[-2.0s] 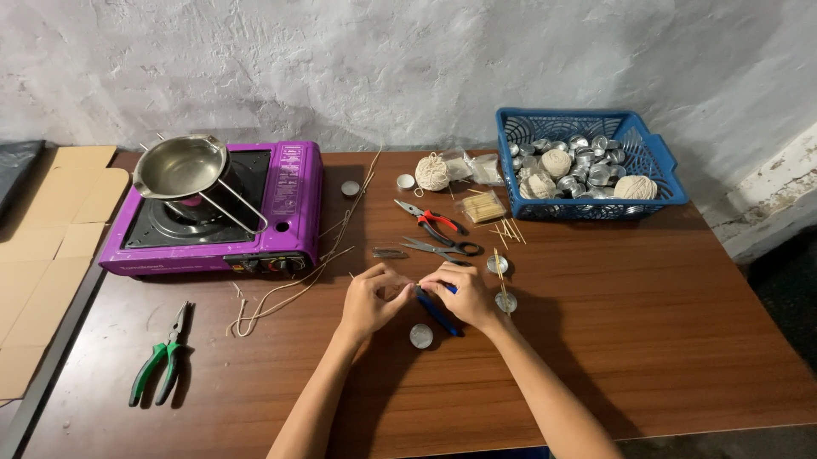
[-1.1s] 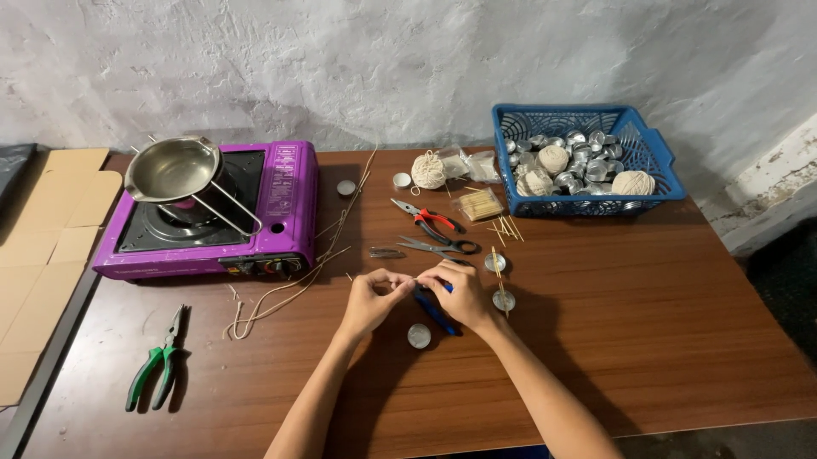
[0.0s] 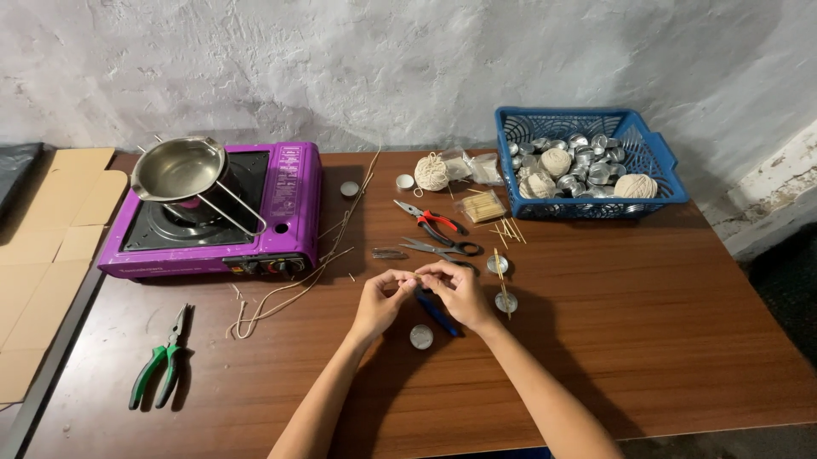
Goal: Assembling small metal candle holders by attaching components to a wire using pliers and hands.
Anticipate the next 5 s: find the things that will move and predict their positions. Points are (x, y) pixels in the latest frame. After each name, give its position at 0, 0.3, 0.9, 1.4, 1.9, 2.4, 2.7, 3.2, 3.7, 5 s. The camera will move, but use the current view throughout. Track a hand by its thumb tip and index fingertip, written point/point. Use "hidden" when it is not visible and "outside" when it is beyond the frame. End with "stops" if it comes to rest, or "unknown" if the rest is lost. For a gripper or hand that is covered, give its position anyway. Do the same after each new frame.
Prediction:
blue-handled flush cutters: (435, 310) (435, 310) (435, 310) (435, 310) (435, 310) (419, 298) (420, 293) (438, 278) (421, 296) (418, 299)
thin wooden wick-holder stick: (416, 277) (417, 277) (415, 277) (415, 278) (410, 279) (400, 273) (403, 274) (402, 271) (405, 281) (409, 284)
left hand: (419, 280)/(418, 275) (417, 281)/(414, 278) (414, 280)/(413, 276) (413, 282)/(413, 274) (405, 275)/(406, 274) (393, 261)/(393, 257) (392, 262)/(392, 259) (390, 263)/(391, 259) (399, 269)/(396, 264) (408, 274)/(410, 273)
right hand: (423, 276)/(418, 272) (419, 275)/(414, 271) (420, 280)/(411, 275) (420, 281)/(410, 275) (416, 277)/(405, 277) (433, 320)/(440, 290) (433, 310)/(438, 282) (444, 290)/(447, 283) (452, 288)/(418, 316) (446, 295)/(416, 322)

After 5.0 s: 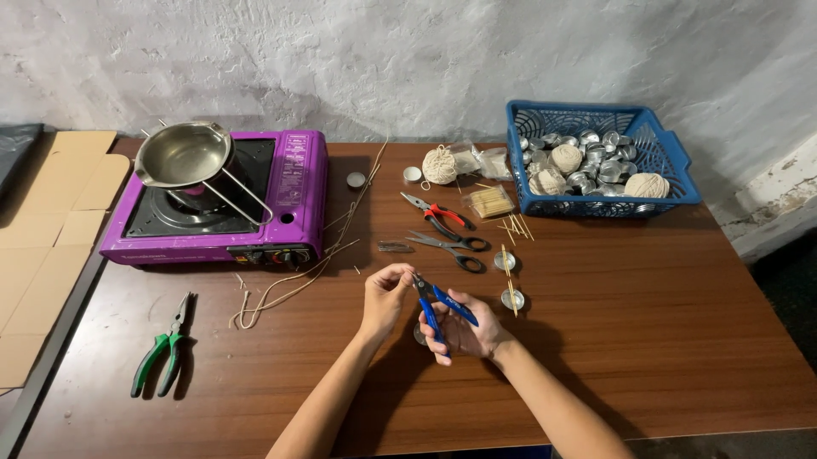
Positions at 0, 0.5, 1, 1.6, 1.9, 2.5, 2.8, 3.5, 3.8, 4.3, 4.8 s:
blue-handled flush cutters: (433, 298) (432, 297) (430, 298) (431, 296) (431, 296) (428, 298) (438, 291) (436, 291) (435, 288) (440, 283) (440, 283)
thin wooden wick-holder stick: (415, 279) (413, 279) (411, 280) (413, 279) (413, 280) (414, 282) (419, 286) (420, 283) (421, 281) (429, 289) (431, 290)
left hand: (414, 269)/(416, 268) (412, 268)/(415, 269) (413, 269)/(416, 271) (415, 269)/(418, 268) (415, 269)/(418, 271) (412, 270)/(415, 272) (411, 271)/(413, 272) (407, 272)/(404, 267) (410, 274)/(408, 275) (429, 283)/(428, 284) (432, 285)/(434, 288)
right hand: (452, 291)/(421, 318) (450, 290)/(423, 316) (450, 292)/(422, 318) (448, 290)/(426, 316) (446, 290)/(426, 317) (443, 291)/(421, 319) (453, 285)/(430, 310) (430, 306)/(445, 279) (434, 303)/(443, 268) (433, 292)/(433, 290) (436, 290)/(434, 294)

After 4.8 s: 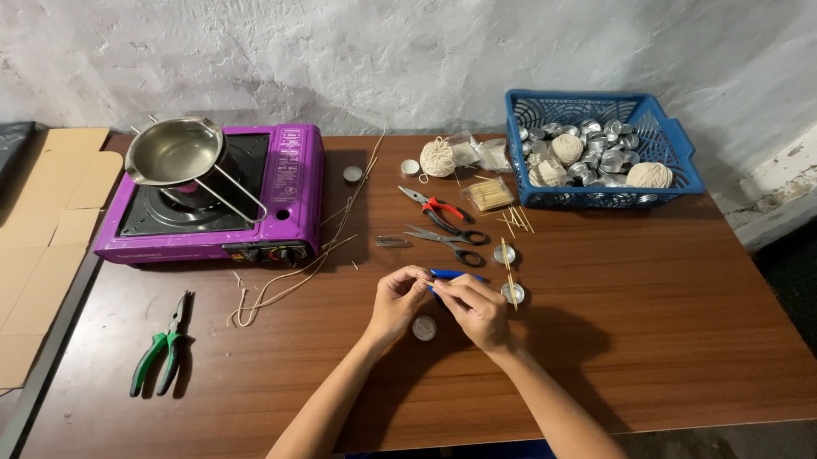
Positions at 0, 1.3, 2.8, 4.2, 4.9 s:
left hand: (432, 279)/(434, 281) (430, 278)/(431, 282) (435, 275)/(437, 278) (377, 270)/(378, 255) (396, 264)/(392, 256)
right hand: (436, 284)/(434, 288) (433, 285)/(440, 299) (437, 283)/(434, 286) (433, 284)/(434, 281) (444, 276)/(446, 269)

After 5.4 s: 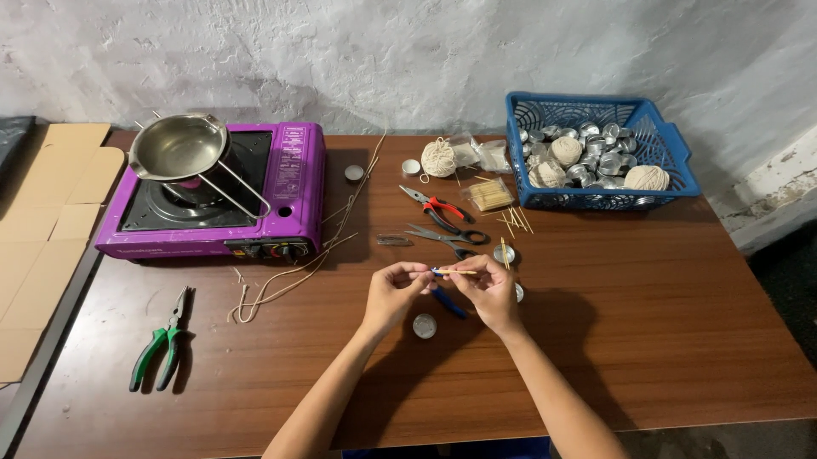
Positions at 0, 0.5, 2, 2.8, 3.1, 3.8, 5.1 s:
thin wooden wick-holder stick: (457, 272) (453, 277) (452, 283) (450, 288) (450, 290) (441, 281) (436, 280)
left hand: (434, 276)/(429, 269) (431, 277)/(414, 265) (444, 281)/(441, 274) (453, 290)/(447, 277) (453, 293)/(446, 281) (440, 276)/(437, 274) (437, 275)/(431, 268)
right hand: (445, 275)/(453, 271) (440, 280)/(449, 280) (443, 288)/(453, 287) (444, 292)/(452, 290) (444, 294)/(451, 292) (446, 280)/(446, 281) (442, 278)/(439, 276)

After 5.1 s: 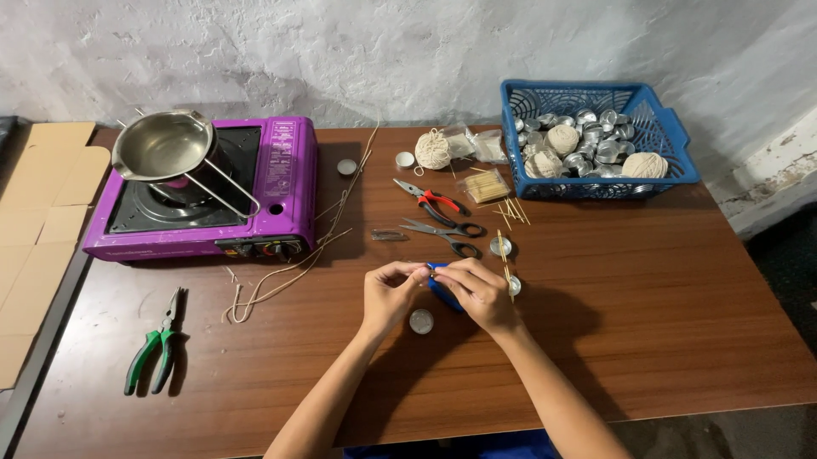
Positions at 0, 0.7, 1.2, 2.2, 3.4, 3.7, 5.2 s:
thin wooden wick-holder stick: (431, 275) (432, 272) (433, 273) (435, 276) (433, 275) (430, 274) (418, 322)
left hand: (432, 270)/(427, 263) (431, 270)/(429, 266) (435, 275)/(432, 267) (434, 279)/(431, 274) (421, 281)/(419, 277) (417, 277)/(416, 274) (410, 307)/(414, 309)
right hand: (438, 274)/(434, 272) (436, 273)/(435, 270) (437, 272)/(437, 269) (436, 274)/(434, 272) (433, 280)/(433, 263) (443, 277)/(439, 274) (430, 340)/(427, 344)

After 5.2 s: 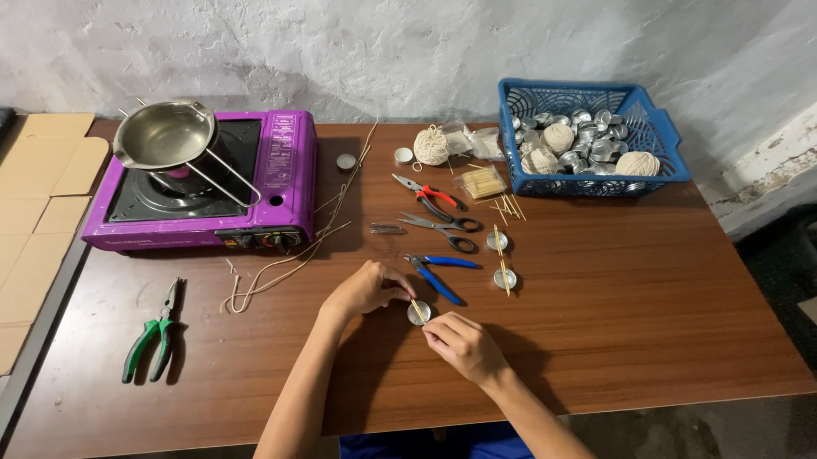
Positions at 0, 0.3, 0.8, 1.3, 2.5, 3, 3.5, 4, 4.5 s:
thin wooden wick-holder stick: (417, 311) (418, 315) (422, 316) (422, 316) (422, 316) (433, 320) (505, 322) (516, 320) (514, 319)
small aluminium tealight cup: (419, 312) (419, 312) (419, 312) (419, 312) (422, 313) (432, 316) (503, 318) (512, 316) (512, 315)
left hand: (410, 297)/(414, 299) (410, 300)/(415, 301) (414, 298)/(420, 299) (414, 295)/(424, 297) (418, 332)/(413, 305) (429, 332)/(423, 308) (501, 332)/(494, 310) (512, 327)/(504, 309) (508, 326)/(501, 306)
right hand: (430, 328)/(427, 332) (427, 331)/(426, 335) (427, 334)/(427, 339) (423, 336)/(425, 336) (434, 326)/(426, 303) (445, 328)/(437, 308) (513, 330)/(507, 309) (522, 329)/(519, 309) (523, 328)/(520, 308)

